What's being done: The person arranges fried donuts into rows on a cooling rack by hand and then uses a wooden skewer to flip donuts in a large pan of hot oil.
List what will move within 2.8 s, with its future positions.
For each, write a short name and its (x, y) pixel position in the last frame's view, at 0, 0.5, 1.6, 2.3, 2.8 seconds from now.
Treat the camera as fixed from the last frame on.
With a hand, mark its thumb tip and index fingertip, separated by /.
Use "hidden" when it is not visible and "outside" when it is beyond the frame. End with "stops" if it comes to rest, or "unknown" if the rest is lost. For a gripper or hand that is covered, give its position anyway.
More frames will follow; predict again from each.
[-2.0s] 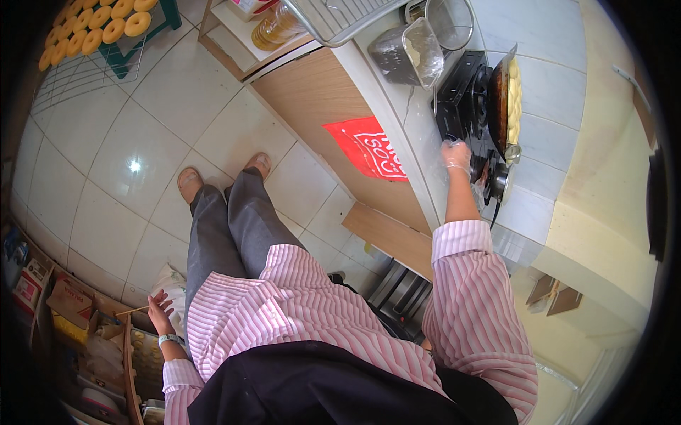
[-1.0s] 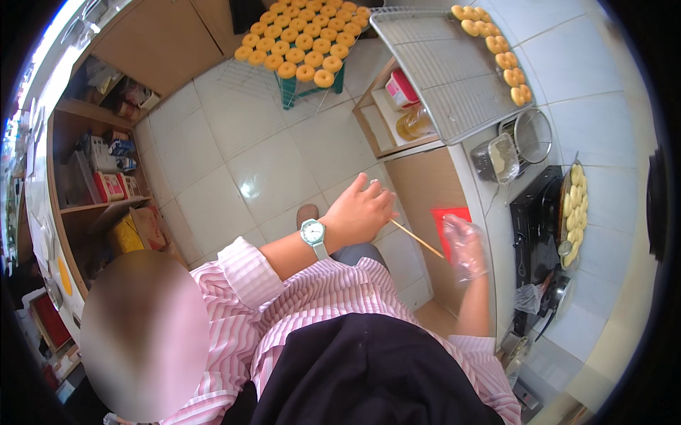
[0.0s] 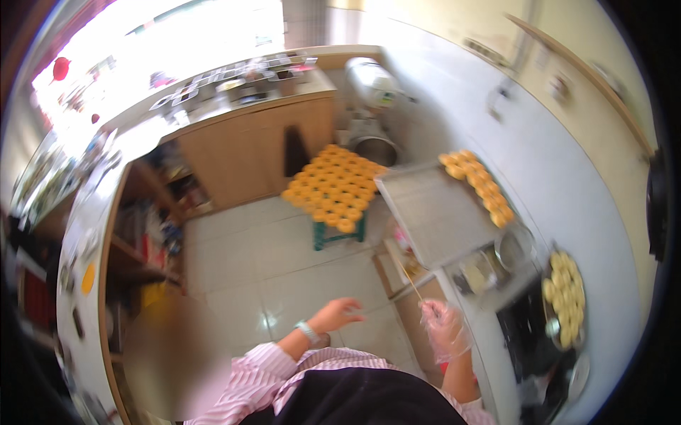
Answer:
wooden skewer: (415, 290) (602, 305) (585, 282) (589, 289) (590, 289)
left hand: (358, 319)/(356, 307) (299, 346)/(293, 347) (306, 359)/(304, 363) unknown
right hand: (427, 309)/(426, 310) (602, 317)/(599, 317) (588, 290)/(586, 292) (592, 296)/(591, 299) (595, 294)/(594, 298)

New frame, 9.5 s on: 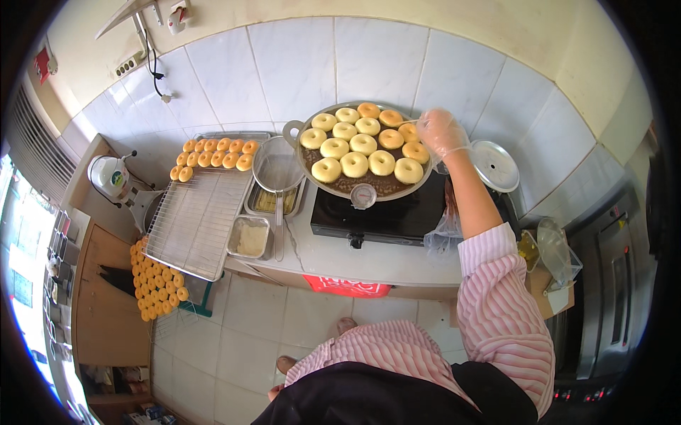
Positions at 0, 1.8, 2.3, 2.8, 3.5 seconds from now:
wooden skewer: (409, 121) (393, 123) (379, 110) (371, 119) (351, 114)
right hand: (425, 120)/(427, 124) (417, 122)/(419, 127) (396, 104)/(399, 109) (383, 111)/(388, 117) (363, 104)/(368, 106)

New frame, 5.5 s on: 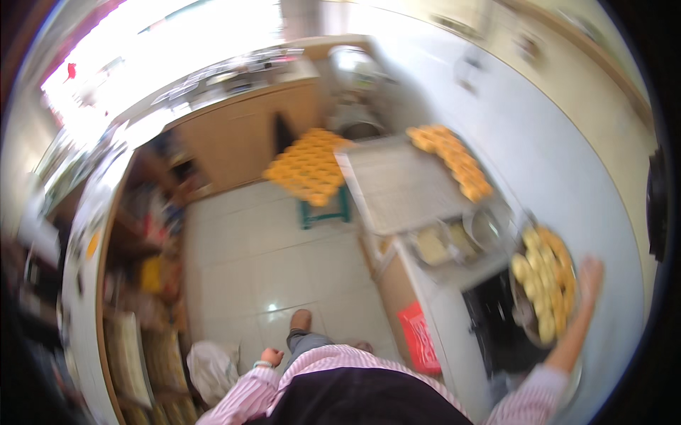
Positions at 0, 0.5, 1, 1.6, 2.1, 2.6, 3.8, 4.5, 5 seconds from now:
wooden skewer: hidden hidden hidden (545, 256) (559, 264) (571, 272) hidden hidden (574, 311)
left hand: (283, 351)/(280, 355) (284, 340)/(280, 341) (280, 341)/(274, 341) (284, 340)/(279, 341) (286, 340)/(282, 341) (287, 338)/(283, 339) (289, 336)/(284, 337) stops
right hand: (589, 272)/(593, 272) (579, 266)/(577, 269) (570, 266)/(566, 272) (565, 263)/(563, 269) (568, 278)/(566, 284) (575, 281)/(573, 286) (579, 308)/(575, 316) (581, 307)/(578, 312) (582, 321)/(579, 323)

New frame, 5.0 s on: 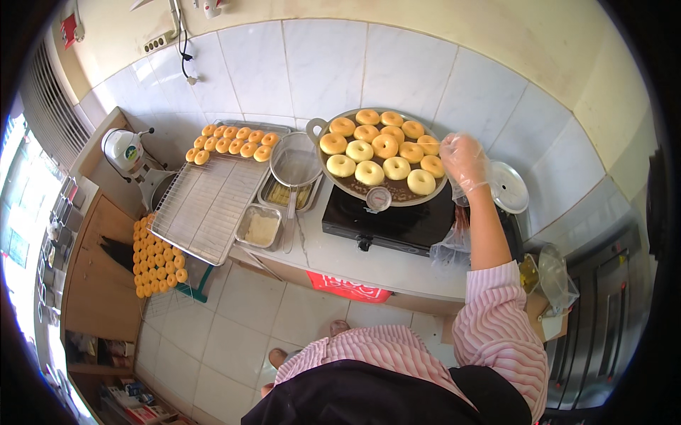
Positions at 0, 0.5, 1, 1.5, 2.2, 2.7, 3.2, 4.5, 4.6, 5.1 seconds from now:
wooden skewer: (430, 145) (410, 143) (447, 159) (415, 185) (430, 167) (411, 162) (440, 184) (434, 154) (431, 148) (395, 164)
ring donut: (396, 168) (396, 168) (396, 168) (396, 168) (390, 168) (391, 172) (392, 186) stops
right hand: (447, 143)/(449, 145) (427, 138)/(430, 144) (466, 158)/(468, 164) (437, 200)/(440, 202) (450, 172)/(454, 175) (429, 161)/(432, 166) (457, 188)/(458, 193) (446, 153)/(448, 157) (447, 150)/(449, 154) (420, 162)/(422, 165)

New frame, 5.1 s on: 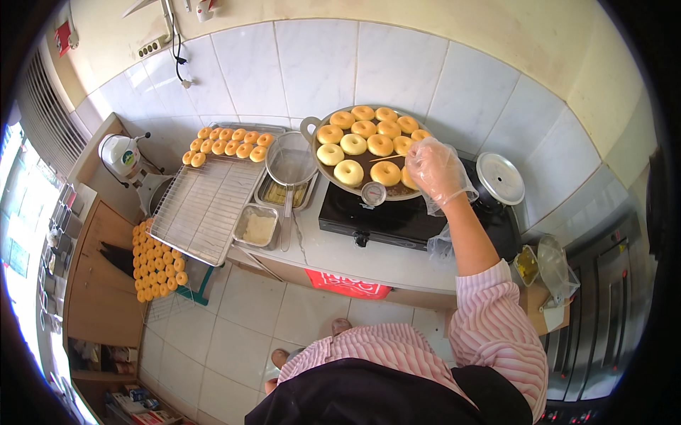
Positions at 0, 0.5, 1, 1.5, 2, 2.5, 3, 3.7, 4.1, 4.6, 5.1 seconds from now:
wooden skewer: (388, 158) (367, 150) (376, 126) (384, 129) (372, 131) (362, 147) (352, 151) (380, 153) (363, 167) (432, 153) (452, 194)
ring donut: (348, 172) (348, 172) (348, 172) (348, 172) (348, 172) (348, 172) (348, 172) (341, 168) (336, 167) (361, 166) (361, 166)
right hand: (413, 156)/(415, 159) (387, 149)/(394, 155) (396, 124)/(399, 130) (404, 126)/(407, 131) (396, 128)/(400, 136) (389, 144)/(392, 151) (370, 147)/(373, 150) (414, 145)/(416, 151) (390, 164)/(394, 166) (454, 161)/(456, 161) (478, 216)/(479, 215)

